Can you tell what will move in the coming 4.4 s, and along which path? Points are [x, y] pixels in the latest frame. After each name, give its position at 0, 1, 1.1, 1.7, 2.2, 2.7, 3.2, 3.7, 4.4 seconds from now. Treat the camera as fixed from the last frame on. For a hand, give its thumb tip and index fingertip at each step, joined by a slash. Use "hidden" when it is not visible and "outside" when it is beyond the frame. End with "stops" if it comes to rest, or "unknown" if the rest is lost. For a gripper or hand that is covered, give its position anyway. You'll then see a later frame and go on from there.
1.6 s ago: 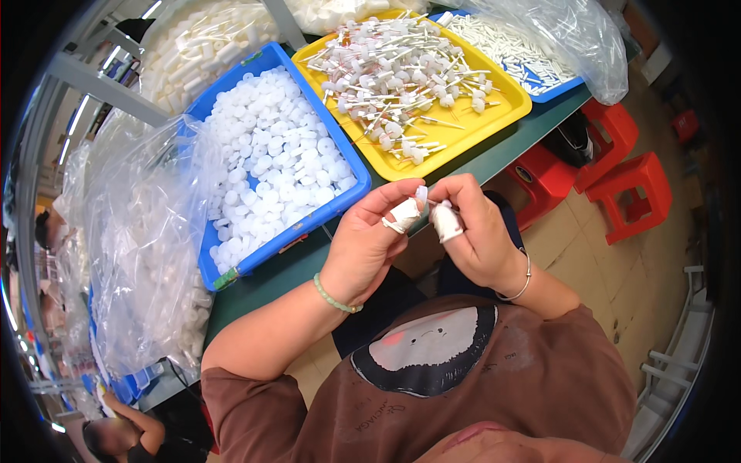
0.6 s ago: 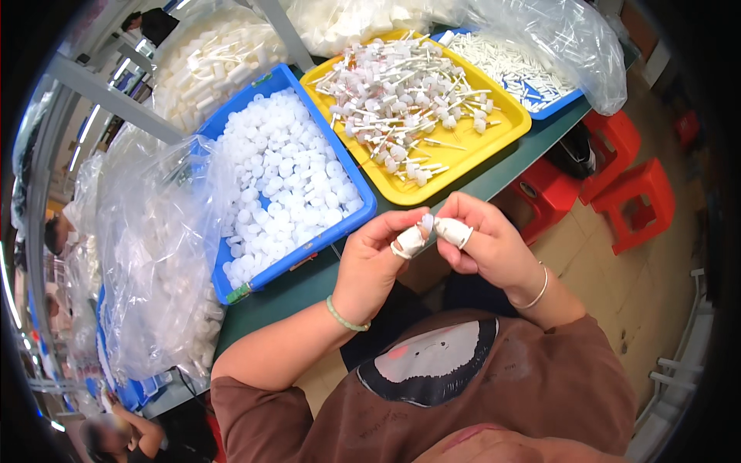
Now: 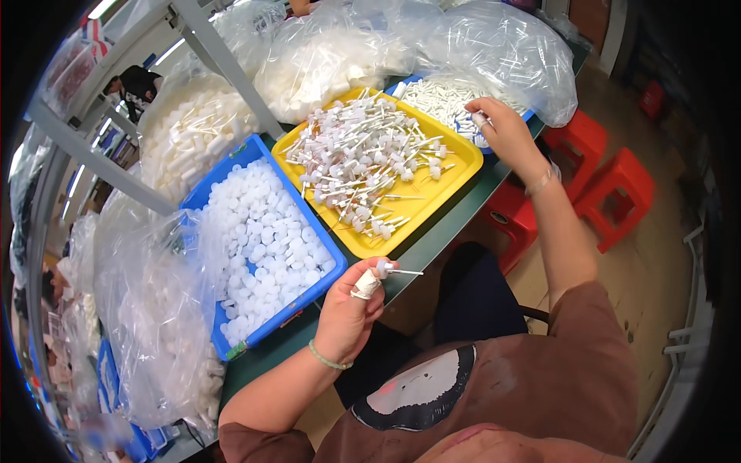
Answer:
short white plastic sleeve: hidden hidden hidden [420, 265] [410, 269] [405, 264] hidden hidden hidden
translucent round plastic cap: hidden hidden hidden hidden hidden hidden hidden [391, 291] [388, 265]
left hand: [378, 271]/[388, 262] [377, 271]/[385, 261] [376, 271]/[384, 261] [374, 271]/[382, 260] [383, 277]/[387, 255] [387, 281]/[387, 251] [370, 276]/[401, 275] [388, 296]/[402, 263] [377, 272]/[387, 245]
right hand: [481, 121]/[473, 109] [471, 129]/[464, 125] [470, 127]/[466, 123] [433, 271]/[423, 260] [425, 276]/[414, 258] [418, 268]/[412, 250] [403, 150]/[390, 142] [381, 197]/[364, 189] [411, 242]/[399, 228]

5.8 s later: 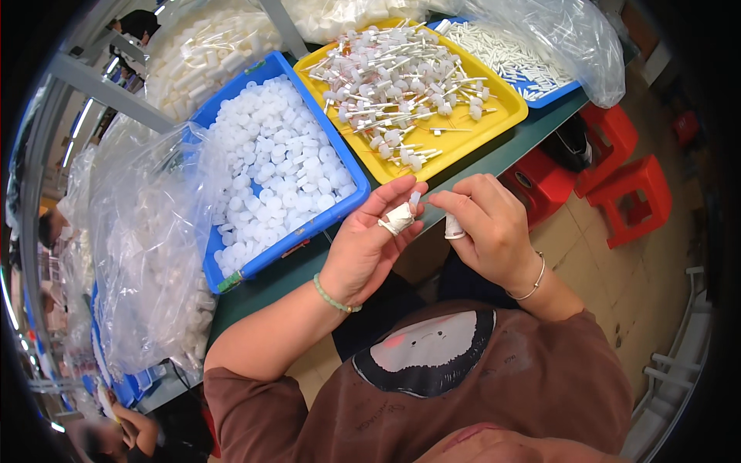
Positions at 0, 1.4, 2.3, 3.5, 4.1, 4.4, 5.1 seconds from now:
left hand: [406, 209]/[410, 179] [414, 217]/[422, 192] [404, 209]/[410, 192] [397, 204]/[406, 183] [399, 203]/[404, 183] [399, 204]/[404, 183] [409, 212]/[415, 190]
right hand: [454, 216]/[444, 201] [436, 217]/[440, 206] [446, 215]/[454, 206] [510, 127]/[506, 114] [472, 221]/[469, 207] [474, 219]/[471, 205] [463, 223]/[460, 206]

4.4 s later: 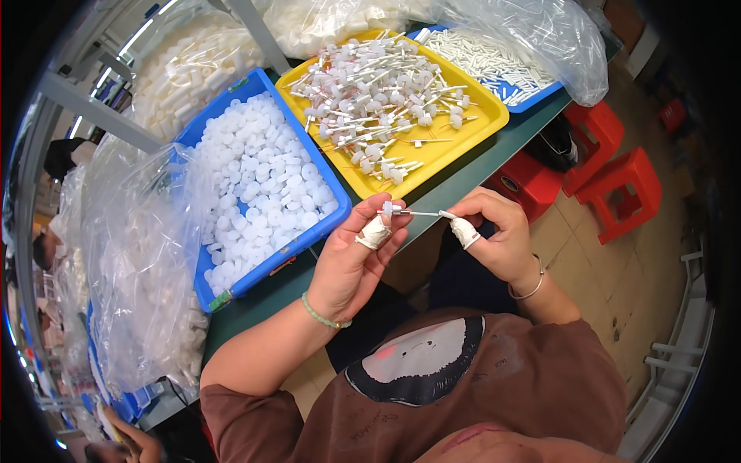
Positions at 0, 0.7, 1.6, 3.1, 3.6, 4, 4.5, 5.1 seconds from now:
translucent round plastic cap: [387, 210] [398, 215] [400, 217] hidden hidden hidden hidden hidden
short white plastic sleeve: [447, 214] [430, 220] [425, 217] hidden hidden hidden hidden hidden
translucent round plastic cap: hidden hidden hidden hidden hidden hidden [404, 229] [396, 206]
handful of translucent round caps: hidden hidden hidden hidden hidden [237, 195] [378, 255] [368, 256]
left hand: [380, 218]/[385, 197] [391, 225]/[396, 203] [397, 232]/[402, 205] [440, 314]/[450, 291] [276, 211]/[264, 191] [229, 176]/[240, 169] [388, 220]/[418, 221] [377, 217]/[401, 199]
right hand: [457, 228]/[453, 215] [446, 233]/[442, 216] [438, 227]/[436, 212] [486, 192]/[481, 178] [468, 220]/[461, 209] [457, 154]/[449, 143] [393, 135]/[380, 130] [365, 126]/[356, 116]

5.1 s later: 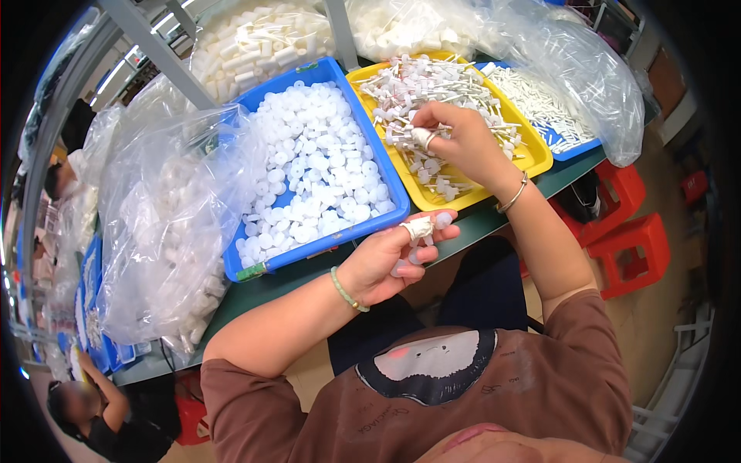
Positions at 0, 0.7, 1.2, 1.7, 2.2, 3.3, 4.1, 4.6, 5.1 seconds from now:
thin white stem with collar: hidden [478, 234] [469, 244] [470, 237] [468, 238] [454, 252] [459, 233] [461, 238] [453, 235]
short white plastic sleeve: hidden hidden hidden hidden hidden hidden [485, 238] [483, 247] [470, 236]
handful of translucent round caps: [408, 260] [413, 263] [407, 264] [402, 272] [422, 233] hidden hidden [413, 241] [414, 242]
left hand: [426, 226]/[448, 215] [429, 221]/[441, 211] [424, 222]/[439, 214] [431, 227]/[440, 201] [441, 245]/[447, 221] [437, 242]/[441, 222] [429, 231]/[434, 211] [438, 246]/[440, 217] [443, 244]/[445, 219]
right hand: [429, 140]/[422, 129] [487, 243]/[488, 227] [476, 255]/[480, 238] [478, 248]/[482, 230] [462, 247]/[464, 233] [546, 132]/[538, 119] [493, 248]/[499, 244] [491, 258]/[496, 252] [477, 248]/[477, 231]

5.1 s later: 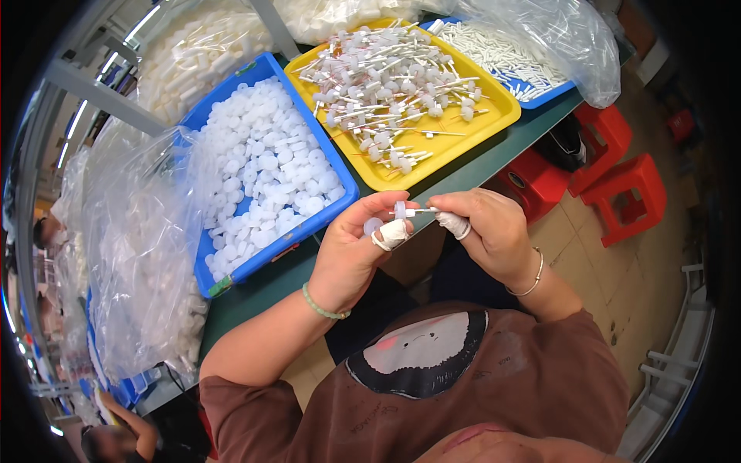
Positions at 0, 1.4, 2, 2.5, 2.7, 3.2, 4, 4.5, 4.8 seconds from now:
handful of translucent round caps: [373, 227] [379, 246] [369, 265] hidden hidden hidden hidden hidden hidden
left hand: [404, 224]/[404, 195] [387, 214]/[410, 208] [384, 204]/[405, 181] [380, 203]/[400, 181] [386, 210]/[404, 185] [384, 198]/[405, 188] [392, 207]/[404, 187] [398, 217]/[405, 190] [399, 216]/[409, 195]
right hand: [445, 221]/[440, 203] [390, 118]/[380, 110] [365, 86]/[360, 77] [404, 105]/[393, 100] [439, 201]/[438, 183] [431, 219]/[430, 203] [436, 217]/[434, 196] [427, 225]/[426, 201] [423, 219]/[428, 197]

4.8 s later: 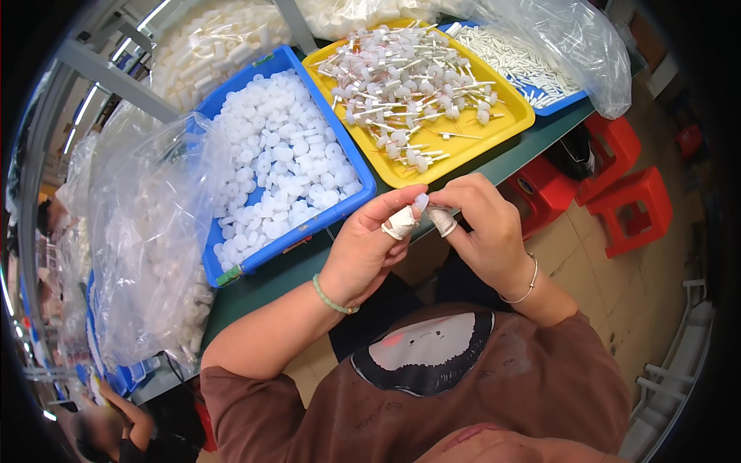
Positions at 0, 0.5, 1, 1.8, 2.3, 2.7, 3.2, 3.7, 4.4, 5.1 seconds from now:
translucent round plastic cap: [420, 203] [416, 201] [416, 208] [408, 200] [409, 203] [408, 201] [405, 201] [410, 198] [413, 202] [423, 206]
short white plastic sleeve: hidden hidden hidden hidden hidden hidden hidden hidden [468, 204] [443, 209]
left hand: [414, 213]/[424, 193] [411, 205]/[420, 190] [410, 214]/[418, 197] [404, 200]/[418, 199] [403, 201]/[417, 202] [400, 201]/[415, 196] [397, 200]/[413, 194] [403, 200]/[420, 196] [410, 209]/[417, 197] [417, 214]/[425, 200]
right hand: [437, 217]/[443, 195] [434, 214]/[437, 198] [440, 216]/[438, 205] [523, 81]/[517, 68] [519, 90]/[519, 86] [529, 92]/[529, 89] [535, 93]/[533, 86] [529, 80]/[530, 77] [475, 211]/[474, 194] [451, 218]/[454, 205]

